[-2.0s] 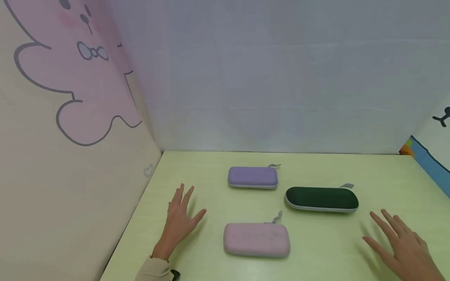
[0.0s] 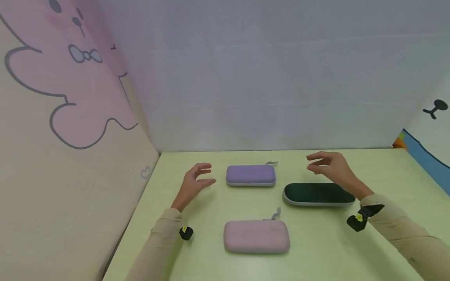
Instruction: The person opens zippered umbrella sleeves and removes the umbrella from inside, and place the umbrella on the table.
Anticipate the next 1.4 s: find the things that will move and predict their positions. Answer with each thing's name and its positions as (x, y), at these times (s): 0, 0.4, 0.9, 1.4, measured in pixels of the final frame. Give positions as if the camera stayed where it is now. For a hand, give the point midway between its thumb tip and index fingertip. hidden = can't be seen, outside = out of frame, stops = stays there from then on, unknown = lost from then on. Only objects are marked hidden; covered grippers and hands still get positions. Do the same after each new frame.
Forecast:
left hand: (212, 173) (220, 172) (229, 173) (231, 176)
right hand: (307, 163) (291, 161) (279, 164) (269, 164)

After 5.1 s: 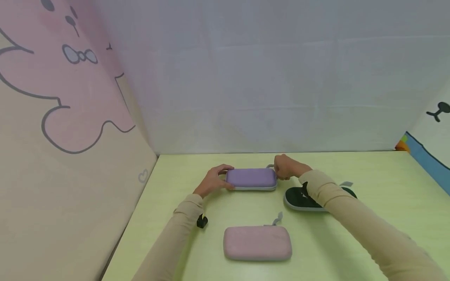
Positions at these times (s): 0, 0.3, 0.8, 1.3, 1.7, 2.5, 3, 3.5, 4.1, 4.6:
right hand: (279, 176) (281, 179) (280, 181) (281, 184) (278, 186) (268, 189) (262, 190) (256, 191) (248, 191) (242, 192)

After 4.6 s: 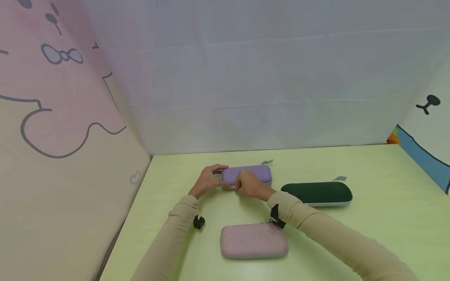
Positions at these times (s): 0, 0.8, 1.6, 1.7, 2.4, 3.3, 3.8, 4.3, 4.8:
left hand: (229, 177) (229, 181) (234, 182) (234, 181) (235, 182) (238, 180) (240, 176) (240, 186) (239, 183)
right hand: (237, 190) (236, 194) (241, 197) (241, 197) (242, 198) (242, 200) (244, 201) (245, 201) (250, 200)

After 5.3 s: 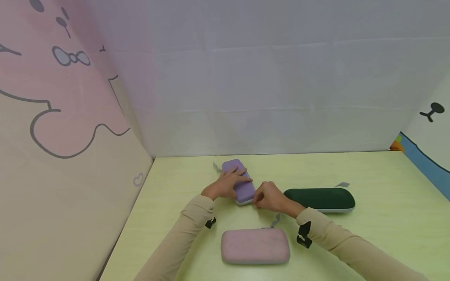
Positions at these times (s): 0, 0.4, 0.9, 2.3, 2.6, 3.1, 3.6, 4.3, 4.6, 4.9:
left hand: (241, 188) (245, 190) (247, 188) (226, 180) (225, 181) stops
right hand: (253, 205) (254, 205) (256, 205) (259, 201) (261, 197) (262, 196) (259, 196) (253, 196) (251, 196) (248, 196)

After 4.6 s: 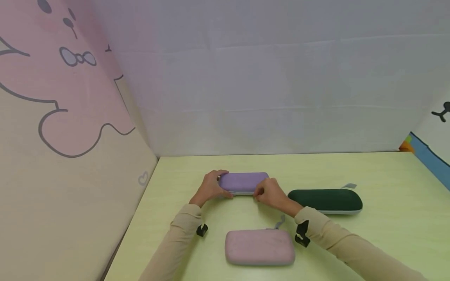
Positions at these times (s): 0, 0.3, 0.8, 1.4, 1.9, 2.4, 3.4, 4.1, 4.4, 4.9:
purple zippered umbrella case: (244, 183) (244, 184) (244, 183) (244, 183) (245, 182) (245, 182) (245, 188) (246, 192) stops
left hand: (230, 184) (230, 184) (230, 184) (230, 185) (230, 183) (231, 183) (226, 182) (223, 192) (222, 197) (223, 201)
right hand: (255, 197) (253, 196) (250, 196) (243, 195) (237, 195) (238, 195) (246, 168) (261, 173) (261, 180) (260, 182)

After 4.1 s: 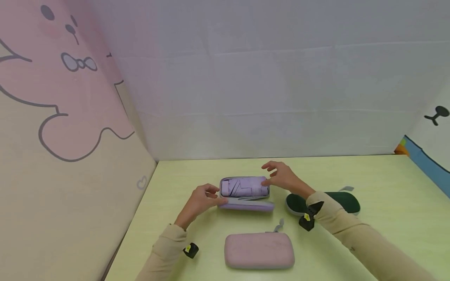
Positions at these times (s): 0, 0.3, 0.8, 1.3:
left hand: (222, 196) (221, 201) stops
right hand: (260, 176) (260, 183) (259, 185) (255, 188)

